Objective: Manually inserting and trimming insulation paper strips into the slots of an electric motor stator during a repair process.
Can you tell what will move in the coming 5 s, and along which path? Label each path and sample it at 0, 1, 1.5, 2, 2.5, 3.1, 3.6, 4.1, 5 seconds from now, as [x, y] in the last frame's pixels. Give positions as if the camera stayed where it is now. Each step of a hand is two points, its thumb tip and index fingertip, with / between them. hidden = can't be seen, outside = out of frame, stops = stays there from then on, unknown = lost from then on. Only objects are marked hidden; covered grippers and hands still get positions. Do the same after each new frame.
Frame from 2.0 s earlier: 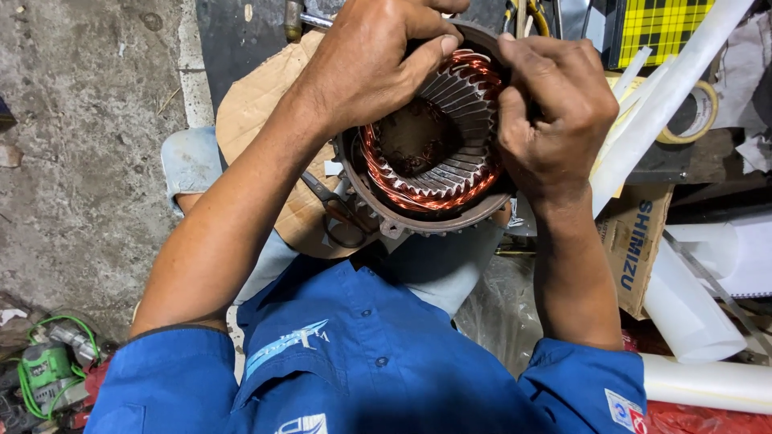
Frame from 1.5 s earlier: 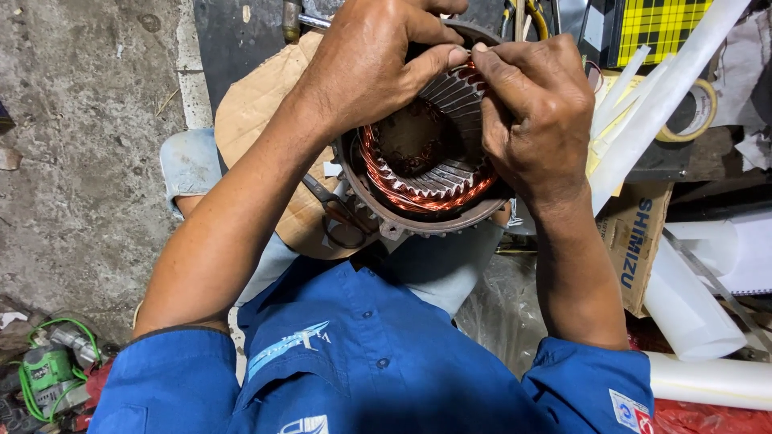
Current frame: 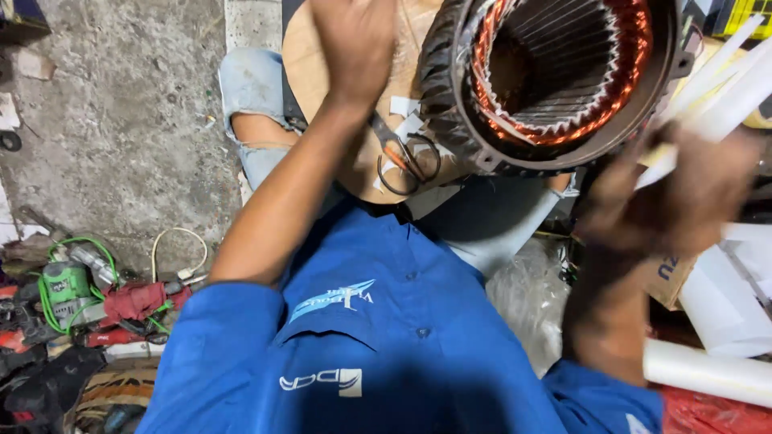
orange-and-black handled scissors: [398, 152] [394, 146] [391, 146] [399, 165] [401, 194] [391, 191] [393, 190] [397, 195] [412, 199]
small white insulation paper piece: hidden [366, 69] [314, 112] [358, 167] [331, 129] [355, 134] [357, 139] [360, 139] [365, 138]
left hand: outside/[376, 10] [349, 66]/[356, 66] [308, 101]/[310, 84] [364, 163]/[354, 136] [336, 129]/[329, 116] [356, 134]/[347, 127] [359, 139]/[351, 134] [364, 139]/[355, 129] [360, 138]/[365, 125]
right hand: [620, 167]/[634, 150] [402, 180]/[410, 148] [388, 180]/[393, 150] [372, 170]/[389, 158] [384, 203]/[400, 197] [371, 207]/[401, 208] [372, 203]/[403, 208] [375, 209]/[403, 212] [397, 213]/[422, 213]

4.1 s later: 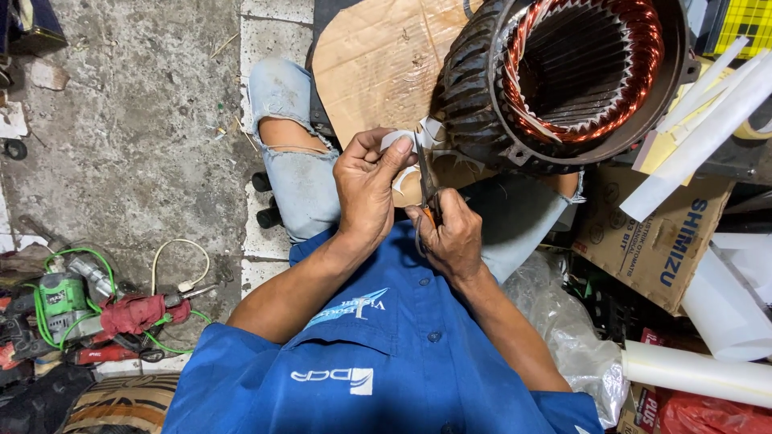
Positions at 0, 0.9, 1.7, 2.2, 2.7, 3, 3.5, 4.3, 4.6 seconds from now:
orange-and-black handled scissors: [428, 195] [442, 200] [448, 200] [453, 198] [448, 201] [446, 200] [447, 201] [451, 203] [454, 203]
small white insulation paper piece: [398, 141] [404, 139] [412, 150] [413, 148] [414, 151] [413, 154] [413, 156] [415, 161] [417, 163]
left hand: [404, 140]/[393, 132] [401, 138]/[404, 128] [411, 145]/[413, 136] [413, 141]/[415, 128] [417, 150]/[412, 133] [415, 146]/[412, 134] [414, 146]/[413, 135] [417, 150]/[413, 137] [420, 153]/[417, 140]
right hand: [407, 208]/[432, 212] [427, 212]/[450, 214] [436, 214]/[455, 215] [440, 211]/[459, 212] [436, 215]/[455, 213] [435, 215]/[454, 214] [435, 215]/[455, 216] [439, 215]/[460, 216] [444, 217]/[464, 219]

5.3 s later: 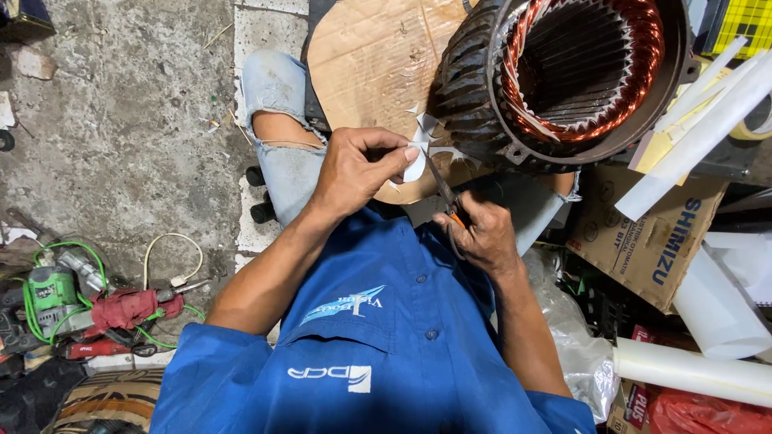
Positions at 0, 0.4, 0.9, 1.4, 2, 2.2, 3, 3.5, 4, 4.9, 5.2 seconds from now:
orange-and-black handled scissors: [449, 201] [448, 203] [443, 206] [439, 206] [449, 167] [461, 168] [465, 167] [458, 170] [433, 194] [427, 196] [443, 196]
small white insulation paper piece: [414, 164] [409, 172] [406, 178] [395, 179] [412, 159] [406, 162] [417, 165] [408, 161] [385, 133] [392, 135] [393, 135]
left hand: [413, 152]/[414, 148] [407, 161]/[414, 160] [405, 168]/[412, 166] [394, 167]/[400, 168] [411, 156]/[409, 145] [401, 162]/[396, 133] [411, 172]/[414, 170] [411, 163]/[413, 156] [392, 137]/[389, 131] [395, 140]/[394, 136] [398, 136]/[399, 132]
right hand: [437, 217]/[456, 218] [436, 219]/[454, 219] [431, 223]/[449, 221] [428, 220]/[447, 220] [419, 172]/[424, 171] [423, 170]/[428, 167] [423, 173]/[433, 165] [421, 172]/[435, 163] [415, 204]/[441, 205] [408, 205]/[437, 215] [423, 208]/[450, 213]

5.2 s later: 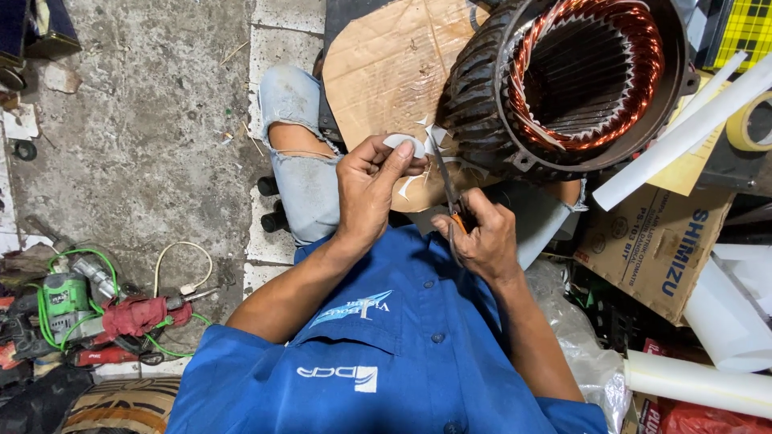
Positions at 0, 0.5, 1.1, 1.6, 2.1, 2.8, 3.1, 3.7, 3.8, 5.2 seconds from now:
orange-and-black handled scissors: [452, 203] [449, 202] [452, 203] [450, 205] [454, 202] [448, 197] [418, 160] [464, 143] stops
small white insulation paper piece: [405, 145] [410, 148] [410, 154] [411, 158] [410, 160] [410, 158] [400, 142] [511, 178] [523, 177] [649, 128]
left hand: [409, 145]/[410, 142] [412, 150]/[415, 152] [416, 153]/[417, 154] [416, 158]/[415, 159] [413, 160]/[413, 160] [412, 156]/[410, 148] [396, 135]/[401, 125] [509, 168]/[517, 158] [519, 165]/[529, 155] outside
right hand: [433, 215]/[459, 220] [430, 212]/[456, 215] [435, 220]/[461, 221] [432, 221]/[458, 221] [438, 218]/[458, 220] [436, 206]/[450, 211] [415, 178]/[432, 166] [516, 212]/[498, 192] [529, 209]/[509, 189] [658, 127]/[670, 122]

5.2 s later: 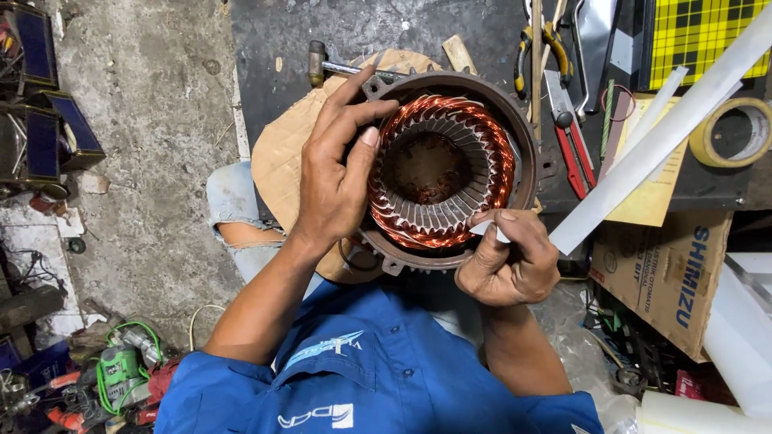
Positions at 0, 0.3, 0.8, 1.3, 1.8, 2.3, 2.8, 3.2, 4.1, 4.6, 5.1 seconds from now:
small white insulation paper piece: [487, 230] [487, 229] [486, 229] [485, 229] [483, 226] [474, 219] [509, 110] [475, 107] hidden hidden [456, 115]
left hand: [374, 130]/[395, 105] [372, 134]/[400, 112] [382, 145]/[407, 106] [389, 154]/[421, 99] [396, 151]/[418, 102] [449, 122]/[443, 93] [445, 110]/[439, 103] [438, 110]/[434, 99] stops
right hand: [497, 229]/[506, 223] [497, 229]/[506, 222] [497, 227]/[505, 220] [494, 227]/[504, 220] [492, 228]/[501, 216] [478, 228]/[488, 200] [519, 116]/[526, 90] [484, 105]/[487, 96] [481, 102]/[473, 106] [476, 106]/[458, 105] [481, 107]/[472, 109]

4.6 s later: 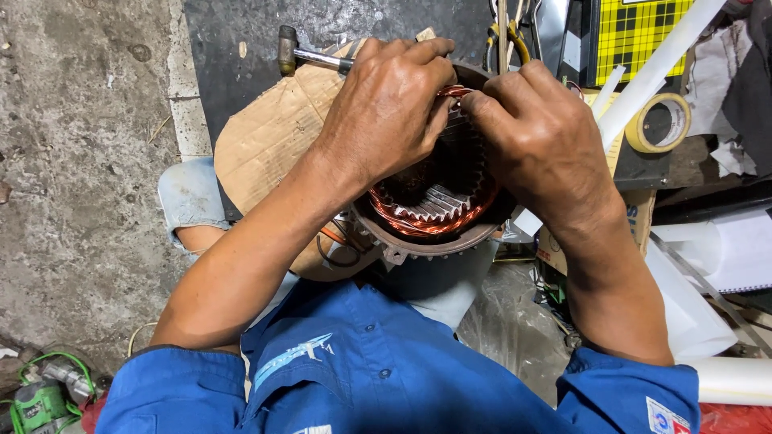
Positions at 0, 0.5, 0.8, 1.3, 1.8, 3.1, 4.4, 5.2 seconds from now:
left hand: [442, 99]/[437, 89] [444, 99]/[440, 87] [443, 98]/[439, 89] [454, 102]/[462, 81] [481, 94]/[478, 80] [470, 95]/[474, 86] [467, 69]/[467, 65] [425, 61]/[418, 62]
right hand: [486, 95]/[468, 94] [490, 96]/[480, 99] [483, 109]/[484, 93] [485, 106]/[482, 96] [489, 125]/[497, 99] [486, 104]/[489, 102] [486, 100]/[501, 96] [503, 100]/[513, 99]

